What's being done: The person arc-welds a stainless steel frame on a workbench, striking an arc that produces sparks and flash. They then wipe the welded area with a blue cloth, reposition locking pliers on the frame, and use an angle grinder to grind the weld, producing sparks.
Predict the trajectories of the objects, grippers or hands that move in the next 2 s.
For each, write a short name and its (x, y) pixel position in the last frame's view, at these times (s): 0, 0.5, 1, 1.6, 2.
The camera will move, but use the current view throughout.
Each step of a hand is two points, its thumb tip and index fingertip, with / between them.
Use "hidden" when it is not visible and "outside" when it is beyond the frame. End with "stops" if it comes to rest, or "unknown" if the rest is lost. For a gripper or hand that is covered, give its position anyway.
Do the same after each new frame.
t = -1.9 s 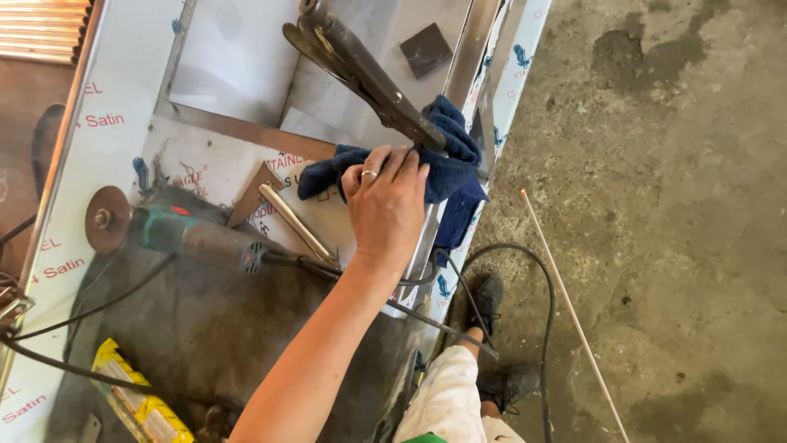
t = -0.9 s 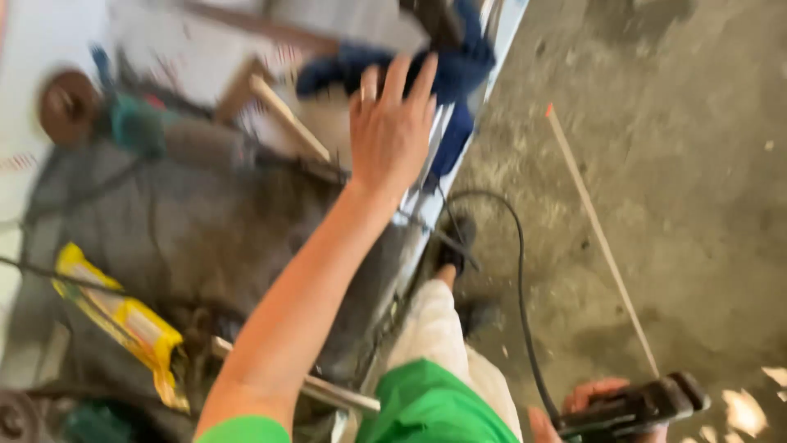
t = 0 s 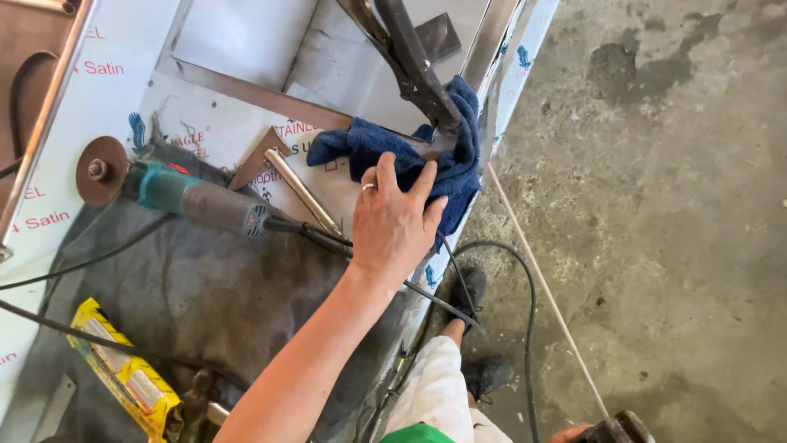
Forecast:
electrode holder with welding rod: outside outside (552, 422) (553, 442) (546, 430)
blue cloth: (406, 158) (414, 175) stops
left hand: (442, 202)/(431, 165) (448, 228)/(433, 198) (489, 412)/(434, 272) (482, 397)/(427, 258) (483, 395)/(425, 265)

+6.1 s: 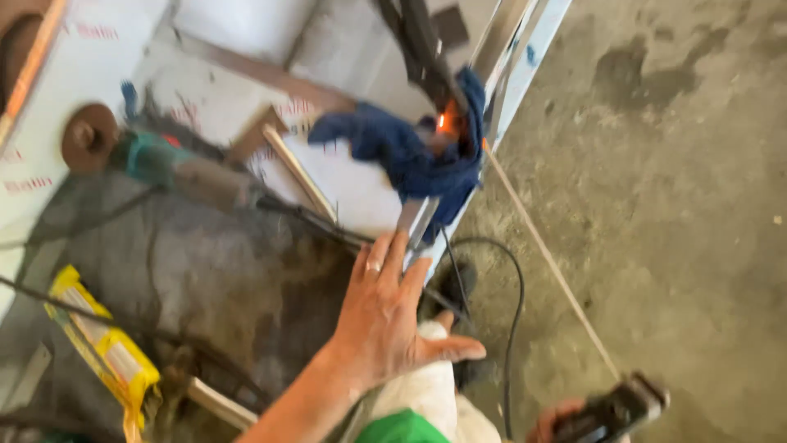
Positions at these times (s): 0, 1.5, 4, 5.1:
electrode holder with welding rod: (612, 412) (571, 375) hidden outside
blue cloth: (406, 150) (406, 150) (406, 150) (427, 118)
left hand: (475, 345)/(419, 253) (506, 352)/(437, 252) (462, 306)/(417, 263) (447, 129)/(438, 131)
right hand: (611, 415)/(561, 406) (568, 373)/(537, 365) unknown

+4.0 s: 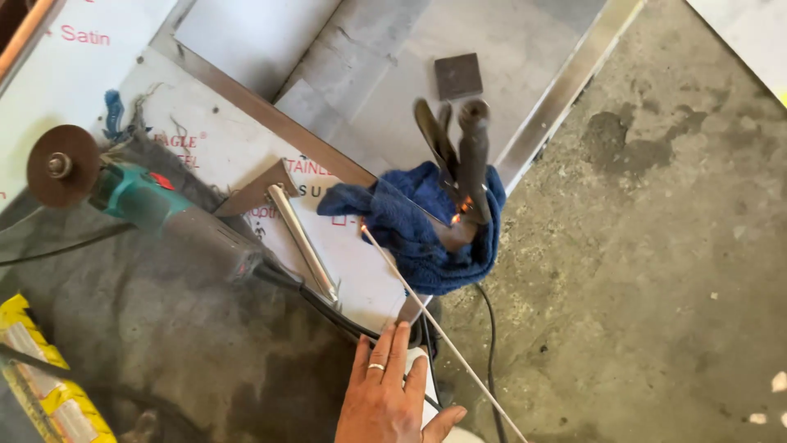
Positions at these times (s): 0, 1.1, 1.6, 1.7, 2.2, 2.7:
electrode holder with welding rod: hidden outside outside (748, 410) outside outside
blue cloth: (418, 234) (447, 208) (438, 218) stops
left hand: (461, 418)/(418, 358) (470, 238)/(461, 237) (518, 314)/(504, 333) (586, 398)/(571, 430) outside outside

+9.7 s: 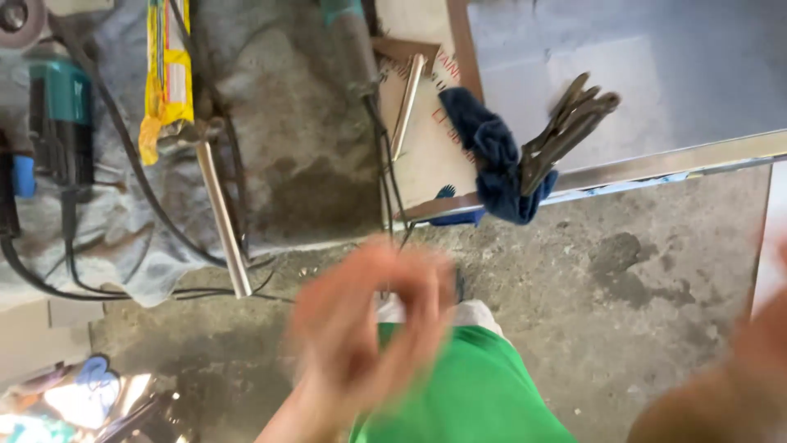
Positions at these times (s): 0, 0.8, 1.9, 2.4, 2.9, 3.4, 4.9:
blue cloth: (496, 160) (488, 139) (433, 155) (418, 104) (453, 146) (463, 164) (415, 213)
locking pliers: (563, 129) (558, 123) hidden (724, 225) (735, 200) (554, 183) (315, 157)
left hand: (428, 252)/(427, 240) (517, 200)/(497, 137) (448, 178)/(426, 158) (442, 120)/(427, 103) (459, 169)/(456, 153) (499, 210)/(492, 189) (423, 271)/(417, 254)
right hand: (763, 170)/(725, 162) (602, 71)/(558, 94) unknown

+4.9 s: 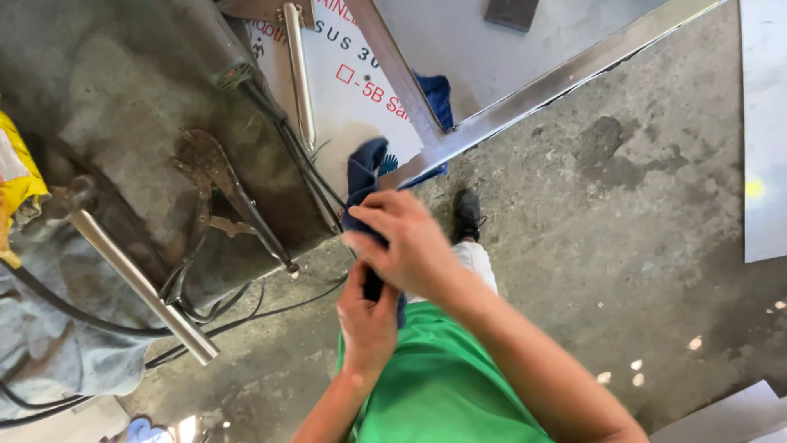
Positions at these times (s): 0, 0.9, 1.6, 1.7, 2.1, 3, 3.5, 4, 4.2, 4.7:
blue cloth: (366, 209) (382, 211) (283, 179) (214, 181) (172, 175) stops
locking pliers: (224, 209) (224, 209) (224, 209) (224, 209) (224, 209) (506, 117) (557, 111) (548, 101) (540, 102) (529, 93)
left hand: (398, 275)/(386, 256) (397, 261)/(386, 233) (263, 238)/(214, 220) (169, 260)/(97, 241) (214, 232)/(179, 220) (527, 209)/(503, 171) (551, 141)/(565, 122) (531, 124)/(538, 114) (529, 124)/(538, 120) (529, 118)/(537, 114)
right hand: (375, 208)/(375, 192) (491, 100)/(493, 89) (452, 60)/(456, 49) (439, 73)/(443, 63) (325, 236)/(329, 227) (507, 185)/(537, 96) (576, 160)/(575, 68) (555, 156)/(564, 69) (562, 135)/(561, 69) (567, 108)/(549, 59)

